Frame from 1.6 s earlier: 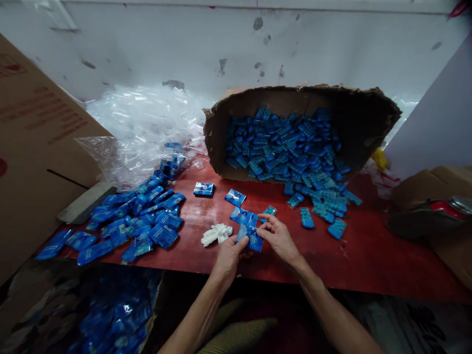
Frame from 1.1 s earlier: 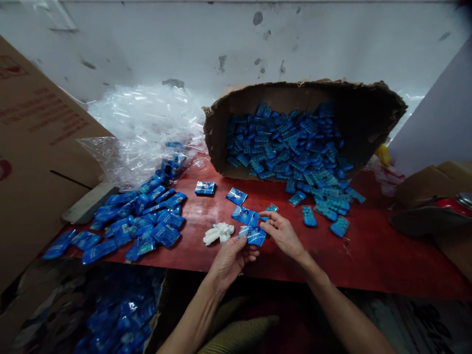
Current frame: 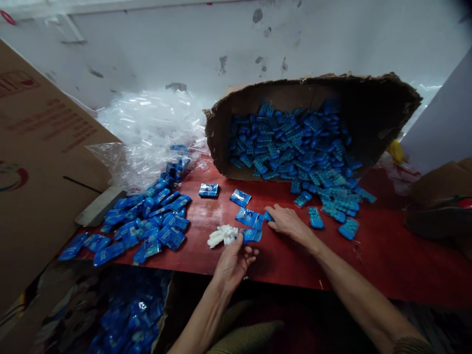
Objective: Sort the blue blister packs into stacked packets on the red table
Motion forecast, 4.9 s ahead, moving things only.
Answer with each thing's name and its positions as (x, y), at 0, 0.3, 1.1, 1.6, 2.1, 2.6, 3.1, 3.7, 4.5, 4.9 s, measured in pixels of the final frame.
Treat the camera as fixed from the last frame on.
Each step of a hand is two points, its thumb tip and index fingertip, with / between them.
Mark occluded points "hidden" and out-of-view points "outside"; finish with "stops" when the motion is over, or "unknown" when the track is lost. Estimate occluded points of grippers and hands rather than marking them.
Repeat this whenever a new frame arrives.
blue printed wrapper sleeve: (251, 235) (252, 234) (250, 236) (251, 238) (250, 236) (255, 239) (257, 238) (257, 242) (260, 249) (258, 249)
blue candy blister pack: (268, 217) (273, 223) (274, 234) (274, 235) (275, 237) (278, 238) (271, 242) (263, 245) (263, 254) (259, 253)
left hand: (243, 235)/(245, 243) (244, 234)/(247, 241) (244, 236)/(247, 241) (246, 238)/(249, 240) (245, 237)/(249, 243) (247, 238)/(252, 241) (250, 237)/(256, 237) (253, 239)/(255, 239) (262, 250)/(267, 239) (261, 247)/(269, 242)
right hand: (271, 223)/(265, 214) (278, 224)/(274, 208) (276, 237)/(278, 221) (277, 238)/(280, 223) (280, 241)/(283, 227) (281, 242)/(284, 227) (271, 252)/(275, 235) (266, 254)/(269, 241) (264, 280)/(262, 225) (262, 272)/(262, 229)

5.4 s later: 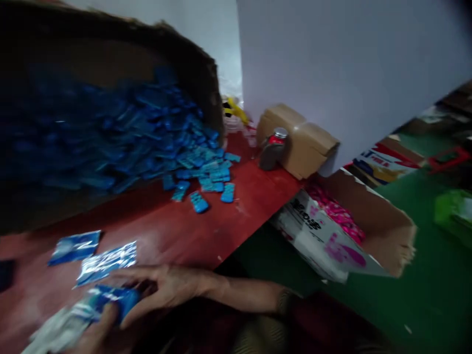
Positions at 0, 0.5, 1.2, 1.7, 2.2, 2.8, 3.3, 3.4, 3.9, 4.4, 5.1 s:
blue printed wrapper sleeve: (114, 299) (155, 272) (100, 327) hidden hidden hidden hidden hidden hidden hidden hidden
blue candy blister pack: (118, 300) (157, 273) (100, 327) hidden hidden hidden hidden hidden hidden hidden hidden
blue printed wrapper sleeve: hidden hidden (72, 298) (89, 286) (34, 328) (65, 323) (64, 335) (55, 344) (76, 332) (87, 334) (98, 322)
blue candy blister pack: (180, 191) (180, 191) (180, 191) (180, 191) (180, 191) (180, 191) (180, 191) (180, 191) (161, 226) (142, 236) (153, 222)
left hand: (138, 258)/(180, 230) (154, 278)/(175, 264) (103, 329)/(124, 312) outside (58, 325)/(83, 309) (78, 313)/(96, 304) (79, 317)/(94, 313) (74, 322)/(86, 324) (88, 322)/(96, 326) (103, 318)/(116, 312) (101, 320)/(109, 325)

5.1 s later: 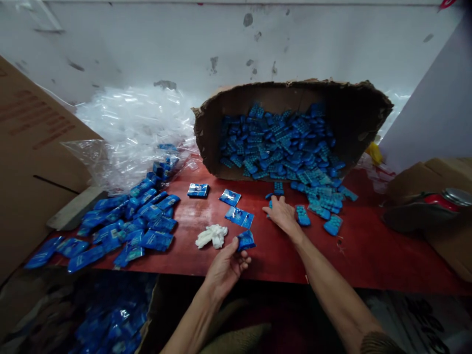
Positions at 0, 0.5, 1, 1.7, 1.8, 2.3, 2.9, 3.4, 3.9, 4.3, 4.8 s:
blue candy blister pack: (274, 204) (272, 227) (265, 234) (257, 241) (252, 247) (251, 250) (251, 248) (251, 249) (246, 245) (242, 243) (246, 243)
left hand: (239, 240)/(240, 246) (239, 239)/(241, 245) (241, 242)/(242, 247) (242, 238)/(240, 237) (243, 239)/(241, 240) (248, 248)/(254, 242) (251, 244)/(257, 243) (253, 249)/(262, 252) (253, 247)/(259, 246) (252, 244)/(255, 242) (250, 247)/(250, 241)
right hand: (266, 207)/(272, 199) (273, 216)/(268, 212) (272, 223)/(273, 214) (259, 248)/(265, 239) (255, 254)/(259, 244) (257, 265)/(253, 225) (255, 262)/(250, 235) (257, 262)/(252, 233) (253, 261)/(246, 236) (255, 252)/(251, 238) (256, 254)/(255, 239)

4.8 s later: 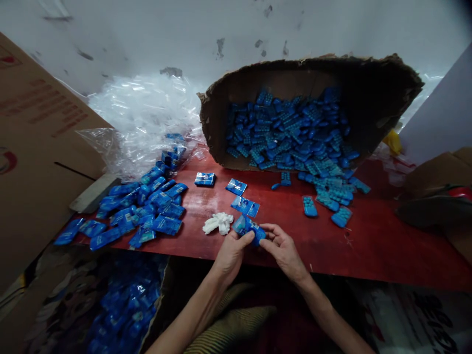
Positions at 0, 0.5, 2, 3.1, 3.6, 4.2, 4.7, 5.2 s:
blue printed wrapper sleeve: (251, 231) (250, 234) (191, 204) stops
blue candy blister pack: (251, 231) (250, 234) (191, 204) stops
blue candy blister pack: (285, 177) (285, 177) (252, 231) (231, 243) (247, 246) (264, 222) (269, 211) (269, 211)
crumpled white cloth: (218, 223) (218, 223) (218, 223) (218, 223) (218, 223) (218, 223) (223, 226) (230, 219)
left hand: (255, 234)/(255, 229) (254, 231)/(258, 232) (251, 215)/(251, 220) (232, 225)/(235, 225) (252, 240)/(250, 238) (244, 231)/(244, 218) (219, 228)/(223, 221) (226, 224)/(228, 221)
right hand: (260, 241)/(260, 227) (259, 243)/(261, 224) (263, 236)/(260, 222) (245, 236)/(245, 230) (263, 239)/(257, 239) (271, 217)/(268, 217) (231, 228)/(226, 219) (242, 208)/(244, 205)

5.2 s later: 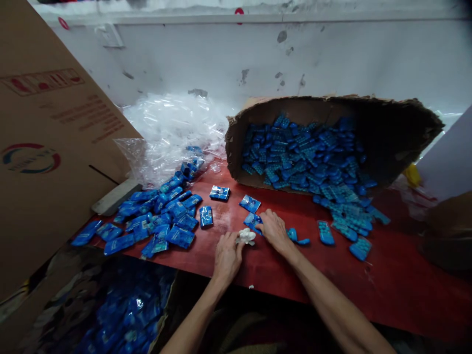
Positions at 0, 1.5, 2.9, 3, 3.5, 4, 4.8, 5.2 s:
blue candy blister pack: (291, 235) (291, 235) (283, 237) (283, 239) (282, 245) (284, 256) (285, 265) (275, 260)
blue printed wrapper sleeve: (254, 222) (257, 233) (258, 219) (258, 220) (261, 218) (262, 216) (263, 224) (259, 227)
crumpled white cloth: (246, 237) (237, 243) stops
left hand: (241, 242)/(242, 238) (259, 235)/(257, 242) (270, 216)/(269, 220) (270, 214)/(268, 221) (265, 216)/(264, 226) (264, 219)/(265, 227) (272, 226)/(272, 236) (266, 227)/(263, 238)
right hand: (257, 226)/(259, 223) (265, 232)/(265, 242) (288, 245)/(285, 230) (287, 248)/(285, 230) (292, 243)/(283, 230) (305, 253)/(274, 237) (300, 256)/(275, 247) (275, 272)/(272, 241)

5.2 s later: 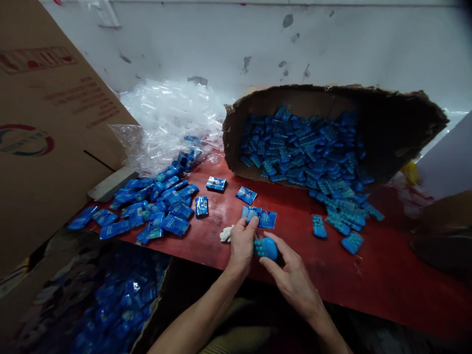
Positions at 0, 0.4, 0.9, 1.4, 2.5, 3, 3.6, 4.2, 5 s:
blue candy blister pack: (265, 249) (267, 255) (287, 237) (286, 235) (287, 239) (285, 241) (285, 241) (284, 244) (285, 246)
blue printed wrapper sleeve: (252, 217) (262, 225) (260, 226) (259, 227) (259, 229) (259, 230) (260, 232) (258, 233) (256, 234)
left hand: (259, 218)/(255, 228) (254, 221)/(255, 237) (250, 226)/(252, 236) stops
right hand: (265, 260)/(265, 231) (271, 262)/(269, 244) (295, 236)/(294, 229) (294, 238)/(295, 228) (295, 243)/(295, 233) (293, 244)/(294, 233) (292, 246)/(294, 235) (291, 247)/(292, 237) (295, 246)/(293, 239)

